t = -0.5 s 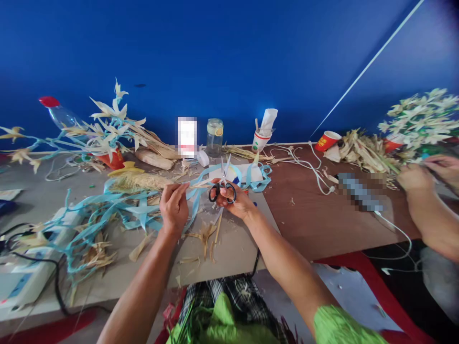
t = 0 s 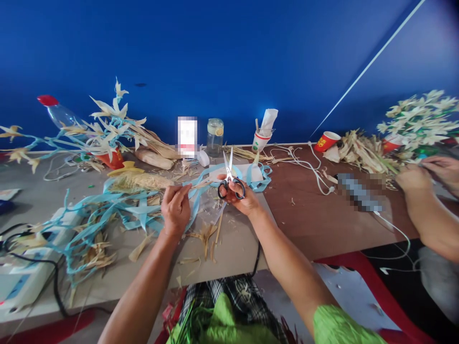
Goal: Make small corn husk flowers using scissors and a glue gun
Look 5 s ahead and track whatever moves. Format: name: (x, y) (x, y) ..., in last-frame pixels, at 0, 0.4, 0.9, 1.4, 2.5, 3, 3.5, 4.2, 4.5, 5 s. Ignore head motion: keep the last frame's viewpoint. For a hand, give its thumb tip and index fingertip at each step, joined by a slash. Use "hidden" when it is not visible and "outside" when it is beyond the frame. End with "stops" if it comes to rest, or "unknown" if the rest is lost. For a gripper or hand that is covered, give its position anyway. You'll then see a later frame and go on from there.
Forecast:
black-handled scissors: (229, 179) (226, 187) (229, 206) (230, 207) (232, 208) (232, 209) (233, 209) (233, 209) (234, 207) (236, 201)
small pale corn husk strips: (201, 185) (196, 187) (193, 193) stops
right hand: (230, 183)/(219, 179) (229, 193)/(216, 192) (248, 215)/(228, 220) (248, 215)/(230, 221) (254, 217)/(232, 222) (252, 217)/(232, 223) (251, 216)/(233, 224) (249, 218)/(234, 223) (252, 217)/(236, 221) (253, 212)/(234, 215)

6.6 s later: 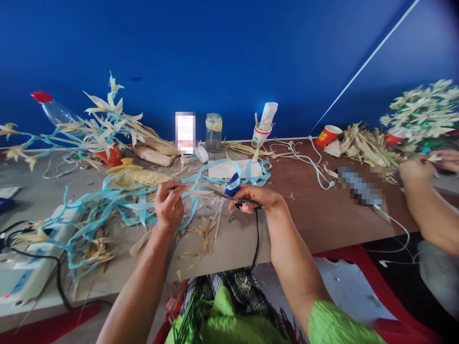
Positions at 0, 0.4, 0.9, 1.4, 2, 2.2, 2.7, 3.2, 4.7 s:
black-handled scissors: (232, 199) (232, 199) (232, 200) (233, 189) (224, 176) (223, 177) (227, 174) (236, 171) (234, 170)
small pale corn husk strips: (194, 191) (194, 191) (194, 192) (191, 187) (200, 182) (204, 182) (211, 186) (188, 174) (218, 187)
left hand: (182, 190)/(189, 187) (181, 190)/(190, 186) (182, 191)/(192, 186) (177, 186)/(183, 182) (188, 188)/(193, 182) (192, 189)/(197, 183) (199, 191)/(205, 187) (191, 184)/(194, 184) (211, 195)/(213, 192)
right hand: (242, 208)/(230, 209) (242, 208)/(230, 209) (239, 210)/(231, 210) (239, 200)/(229, 201) (220, 181)/(216, 176) (214, 184)/(214, 174) (216, 184)/(220, 173) (225, 176)/(229, 169) (223, 177)/(227, 169)

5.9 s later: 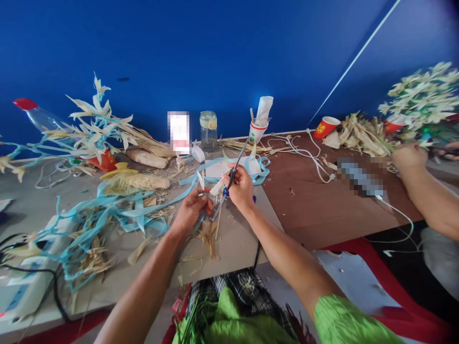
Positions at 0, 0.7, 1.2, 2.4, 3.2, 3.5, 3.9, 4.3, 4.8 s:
black-handled scissors: (234, 170) (231, 171) (230, 173) (212, 190) (213, 192) (213, 192) (212, 193) (213, 194) (213, 197)
small pale corn husk strips: (214, 189) (212, 192) (209, 189) (180, 184) stops
left hand: (209, 197)/(210, 193) (205, 192)/(205, 194) (210, 193)/(206, 194) (176, 184)/(176, 189) (176, 185)/(176, 192) stops
right hand: (223, 176)/(227, 167) (219, 178)/(224, 169) (218, 179)/(224, 170) (212, 204)/(211, 194) (214, 205)/(212, 194) (215, 205)/(213, 195) (214, 204)/(213, 197) (215, 204)/(214, 197) (215, 207)/(214, 202)

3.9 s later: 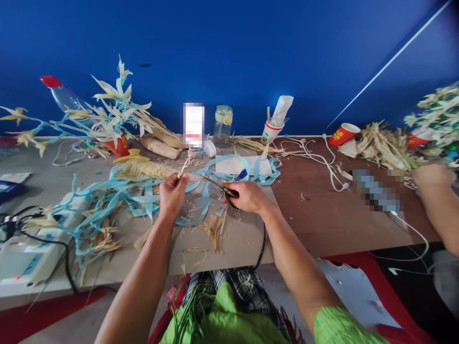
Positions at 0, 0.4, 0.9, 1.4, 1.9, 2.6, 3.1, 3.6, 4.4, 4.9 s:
black-handled scissors: (221, 187) (222, 189) (221, 191) (221, 192) (226, 187) (220, 191) (221, 192) (220, 193) (220, 195) (220, 197)
right hand: (222, 199)/(222, 192) (223, 199)/(222, 192) (223, 202)/(222, 196) (224, 202)/(223, 198) (221, 199)/(222, 193) (220, 205)/(220, 199) (222, 206)/(221, 200) (222, 208)/(222, 202) stops

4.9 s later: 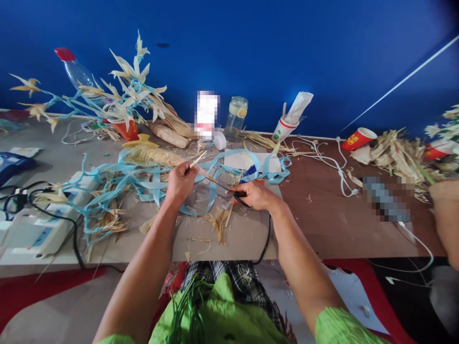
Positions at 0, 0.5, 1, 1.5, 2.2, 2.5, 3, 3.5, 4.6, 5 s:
left hand: (197, 168)/(191, 177) (199, 169)/(191, 179) (194, 166)/(191, 176) (195, 166)/(193, 174) (189, 162)/(187, 171) (192, 163)/(191, 173) (190, 160)/(187, 170) (192, 162)/(189, 172) (201, 167)/(197, 178) (203, 169)/(196, 179)

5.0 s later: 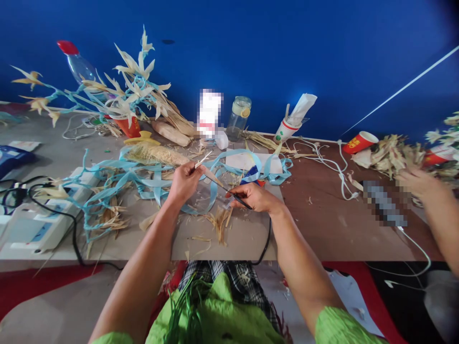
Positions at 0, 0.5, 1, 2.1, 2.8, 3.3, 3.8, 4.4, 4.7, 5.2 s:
left hand: (205, 168)/(198, 178) (194, 160)/(190, 169) (196, 162)/(192, 172) (199, 166)/(197, 171) (198, 164)/(195, 171) (196, 164)/(192, 174) (197, 166)/(193, 175) (201, 168)/(194, 177) (201, 168)/(196, 178) (199, 167)/(190, 177)
right hand: (229, 207)/(225, 201) (234, 208)/(228, 201) (236, 204)/(230, 197) (233, 202)/(228, 196) (233, 199)/(230, 193) (235, 204)/(230, 198) (233, 205)/(229, 198) (234, 208)/(229, 201) stops

